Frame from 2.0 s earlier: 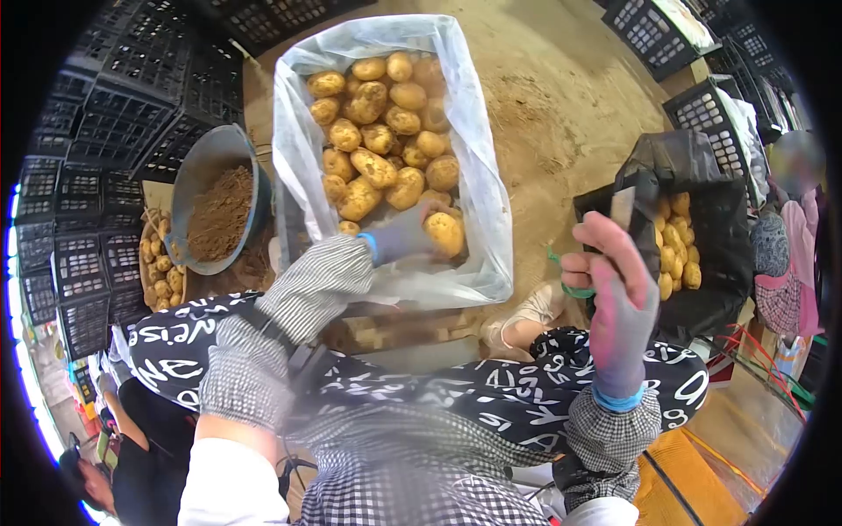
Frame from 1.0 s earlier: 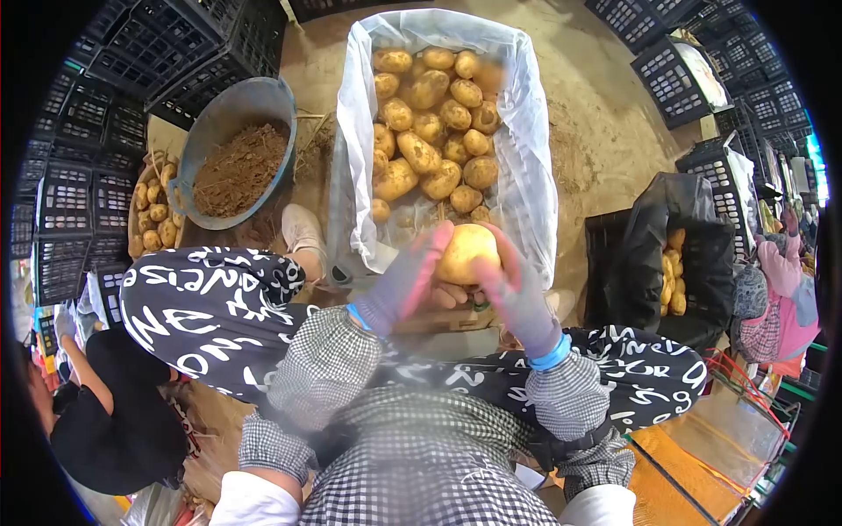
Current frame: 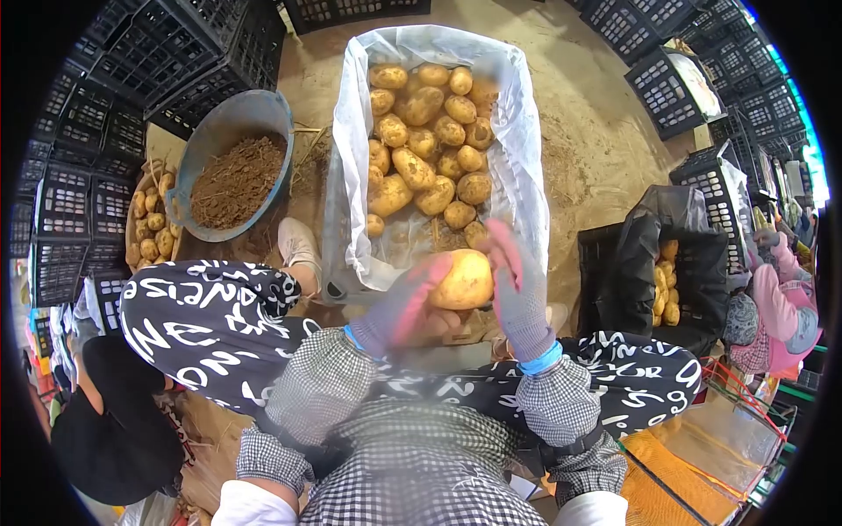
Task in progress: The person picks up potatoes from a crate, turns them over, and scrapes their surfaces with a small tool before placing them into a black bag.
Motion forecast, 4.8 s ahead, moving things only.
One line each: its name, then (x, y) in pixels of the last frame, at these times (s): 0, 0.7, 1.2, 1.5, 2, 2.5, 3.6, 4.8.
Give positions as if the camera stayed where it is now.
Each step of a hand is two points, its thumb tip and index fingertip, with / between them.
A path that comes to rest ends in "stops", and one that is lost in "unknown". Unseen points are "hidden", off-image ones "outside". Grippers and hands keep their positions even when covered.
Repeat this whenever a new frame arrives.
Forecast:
large oval yellow potato: (460, 279) (446, 268) (448, 272) (448, 273) (455, 258) (480, 268) (676, 270) hidden
round dirt-speckled potato: (459, 214) (459, 214) (459, 214) (459, 214) (459, 214) (459, 214) (459, 214) (475, 220)
small knife with green cord: hidden hidden hidden hidden hidden (523, 235) (664, 249) (547, 224)
left hand: (442, 253)/(470, 256) (426, 241)/(449, 250) (430, 244)/(452, 257) (434, 244)/(454, 260) (449, 258)/(453, 236) (469, 297)/(465, 229) (430, 159)/(431, 142) (496, 251)/(483, 193)
right hand: (495, 255)/(495, 222) (476, 286)/(470, 248) (479, 288)/(476, 248) (482, 290)/(481, 247) (508, 271)/(509, 236) (506, 305)/(499, 235) (682, 269)/(681, 260) (514, 259)/(507, 233)

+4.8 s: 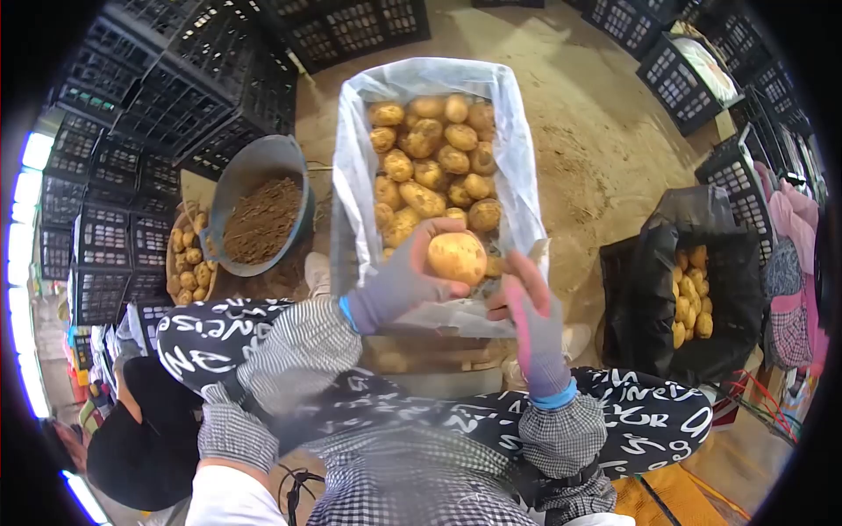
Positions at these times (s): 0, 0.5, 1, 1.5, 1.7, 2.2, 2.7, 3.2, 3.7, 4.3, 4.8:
round dirt-speckled potato: (457, 258) (433, 301) (435, 313) (429, 297) (436, 295) hidden hidden hidden hidden hidden hidden
small potato with a dark spot: (389, 254) (389, 254) (389, 254) (389, 254) (389, 254) (389, 254) (454, 266) (481, 328) (490, 313) (610, 283) (521, 319)
small knife with green cord: (535, 255) (521, 256) (506, 257) (490, 259) hidden hidden hidden hidden hidden (616, 251) hidden
left hand: (470, 290)/(465, 230) (430, 316)/(438, 273) (443, 336)/(438, 290) (424, 324)/(418, 273) (422, 320)/(431, 277) (428, 242)/(437, 228) (449, 284)/(459, 257) (471, 317)/(496, 300) (477, 324)/(485, 295) (496, 272)/(500, 252) (497, 242)/(501, 267)
right hand: (498, 294)/(497, 267) (451, 311)/(459, 274) (442, 307)/(452, 280) (472, 289)/(473, 263) (448, 310)/(458, 272) unknown

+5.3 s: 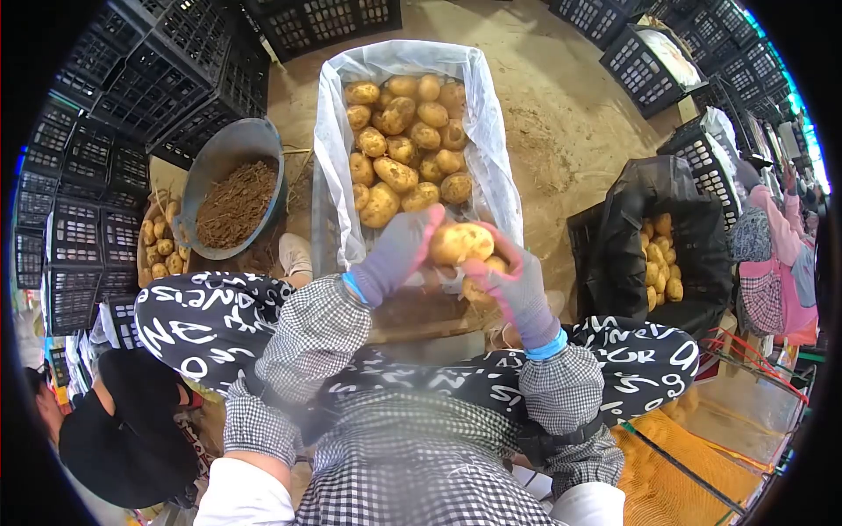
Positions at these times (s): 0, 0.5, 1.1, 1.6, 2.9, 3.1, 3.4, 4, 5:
small potato with a dark spot: (484, 281) (480, 289) (471, 286) (514, 309) hidden hidden hidden hidden hidden
oblong dirt-patched potato: (460, 243) (452, 252) (448, 245) (488, 291) hidden hidden hidden hidden hidden
small oval yellow potato: hidden hidden hidden hidden (360, 195) (360, 195) (360, 195) (437, 229) (484, 230)
small knife with green cord: hidden hidden hidden hidden hidden hidden (446, 282) hidden (485, 197)
translucent white plastic crate liner: (417, 171) (417, 171) (417, 171) (417, 171) (417, 168) (414, 175) (410, 189) stops
left hand: (451, 241)/(453, 214) (434, 240)/(444, 218) (438, 265)/(432, 222) (388, 236)/(397, 208) (423, 272)/(413, 288) (417, 285)/(404, 299) (392, 247)/(383, 230) (434, 200)/(438, 232) (399, 269)/(392, 259)
right hand: (473, 259)/(471, 228) (486, 248)/(463, 241) (472, 251)/(459, 232) (485, 308)/(516, 260) (462, 278)/(452, 270) (456, 289)/(447, 283) (453, 305)/(446, 300) (455, 260)/(465, 220) (507, 220)/(482, 210)

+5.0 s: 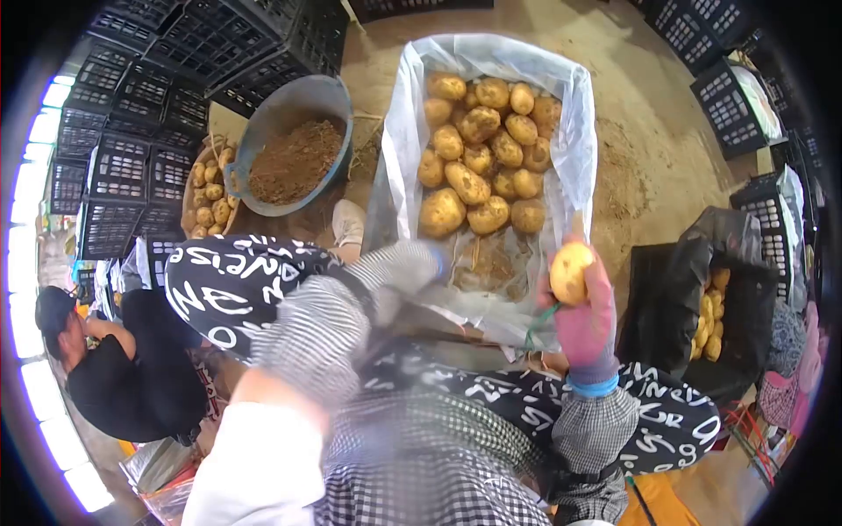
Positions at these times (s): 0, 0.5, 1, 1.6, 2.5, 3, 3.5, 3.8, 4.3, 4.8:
small oval yellow potato: (571, 274) (573, 305) (536, 325) (531, 316) (635, 312) (652, 294) (680, 422) hidden hidden hidden
small pale oval potato: hidden (460, 239) (515, 273) (504, 260) (632, 262) (654, 251) (694, 336) hidden hidden hidden
small round yellow potato: (528, 183) (528, 183) (528, 183) (528, 183) (531, 181) (577, 208) (633, 332) hidden hidden hidden
left hand: (457, 265)/(452, 253) (472, 241)/(467, 232) (505, 263)/(521, 249) (498, 284)/(507, 237) (539, 187)/(523, 183) (574, 225)/(582, 183) (558, 219)/(574, 159) (612, 226)/(638, 184) (549, 203)/(558, 188) (505, 229)/(499, 217)
right hand: (593, 263)/(567, 240) (593, 272)/(565, 256) (522, 297)/(537, 261) (537, 275)/(529, 256) (657, 278)/(622, 245) (672, 270)/(646, 240) (704, 362)/(688, 308) unknown

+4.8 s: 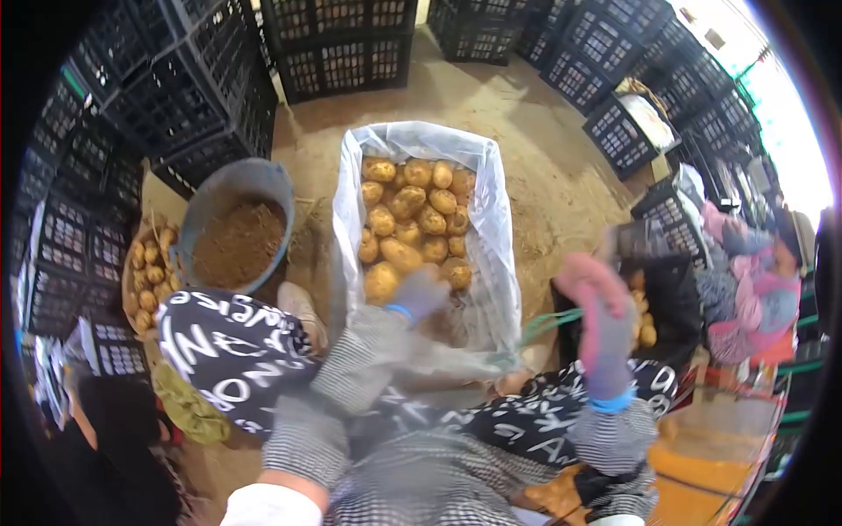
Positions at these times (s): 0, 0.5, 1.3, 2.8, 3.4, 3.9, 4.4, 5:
smooth pale yellow potato: (442, 175) (447, 216) (458, 307) (453, 307) (452, 309) (457, 311) (464, 311) (458, 316)
left hand: (447, 282)/(439, 274) (451, 182)/(449, 169) (488, 322)/(464, 274) (462, 313)/(456, 289) (464, 316)/(452, 282) (467, 321)/(459, 285) (468, 325)/(463, 290) (484, 331)/(470, 287)
right hand: (588, 287)/(583, 265) (558, 283)/(551, 269) (494, 293)/(477, 286) (468, 328)/(474, 284) (468, 332)/(477, 283) (471, 337)/(485, 280) (491, 329)/(484, 286) (476, 336)/(490, 290)

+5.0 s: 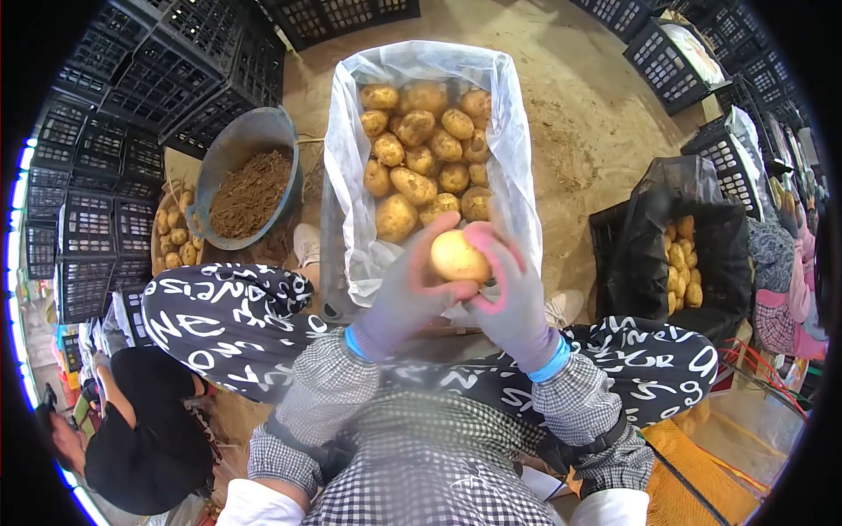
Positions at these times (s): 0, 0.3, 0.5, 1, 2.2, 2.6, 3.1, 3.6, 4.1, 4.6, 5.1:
smooth pale yellow potato: (460, 258) (457, 262) (458, 262) (491, 251) hidden hidden hidden hidden hidden hidden hidden
plump blemished yellow potato: (457, 124) (457, 124) (457, 124) (457, 124) (471, 214) (445, 260) (445, 261) (454, 243) (455, 251) (450, 249) (444, 248)
left hand: (467, 282)/(456, 225) (441, 252)/(451, 233) (445, 279)/(447, 238) (466, 287)/(477, 251) (451, 175)/(469, 179) (428, 242)/(447, 247) (425, 231)/(455, 251) (433, 232)/(455, 240) (428, 241)/(443, 238) (420, 231)/(435, 236) (417, 232)/(444, 237)
right hand: (464, 287)/(476, 230) (458, 290)/(471, 228) (457, 291)/(472, 221) (491, 271)/(507, 220) (470, 242)/(492, 194) (446, 259)/(459, 235) (459, 249)/(455, 230) (439, 270)/(460, 214) (444, 272)/(453, 222) (442, 279)/(454, 223) (440, 276)/(466, 218)

